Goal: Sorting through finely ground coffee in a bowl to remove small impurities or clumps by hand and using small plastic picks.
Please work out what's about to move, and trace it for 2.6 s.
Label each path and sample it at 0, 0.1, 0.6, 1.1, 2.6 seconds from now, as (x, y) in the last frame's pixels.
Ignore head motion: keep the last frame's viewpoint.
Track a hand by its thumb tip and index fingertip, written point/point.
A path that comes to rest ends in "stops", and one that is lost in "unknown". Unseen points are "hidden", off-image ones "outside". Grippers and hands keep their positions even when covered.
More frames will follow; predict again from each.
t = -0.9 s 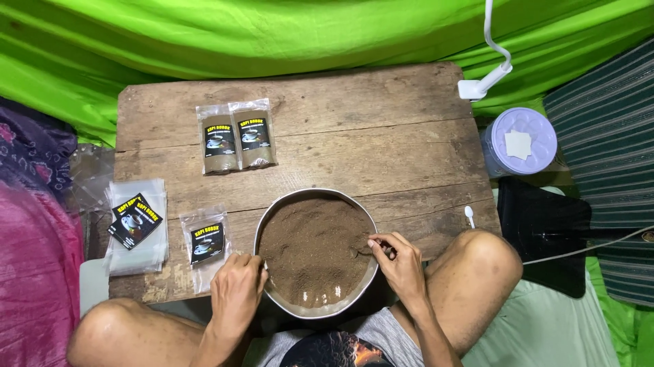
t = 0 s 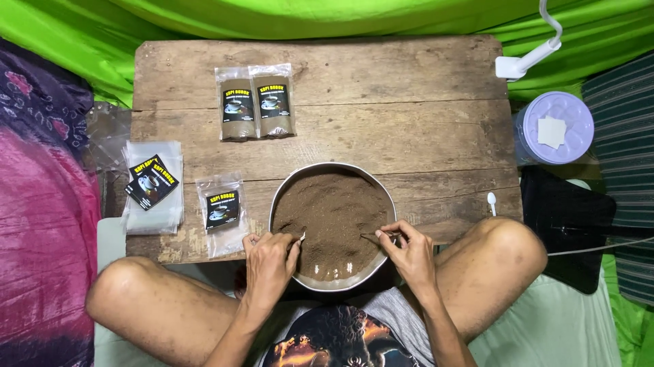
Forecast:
small white plastic pick: (301, 238) (300, 238) (294, 249) (285, 241) (285, 241)
left hand: (296, 246)/(294, 240) (297, 243)/(289, 240) (290, 249)/(271, 231) (351, 247)/(333, 198) (247, 351)/(235, 353)
right hand: (380, 237)/(383, 232) (379, 241)/(383, 240) (382, 237)/(388, 235) (344, 237)/(340, 200) (257, 346)/(257, 331)

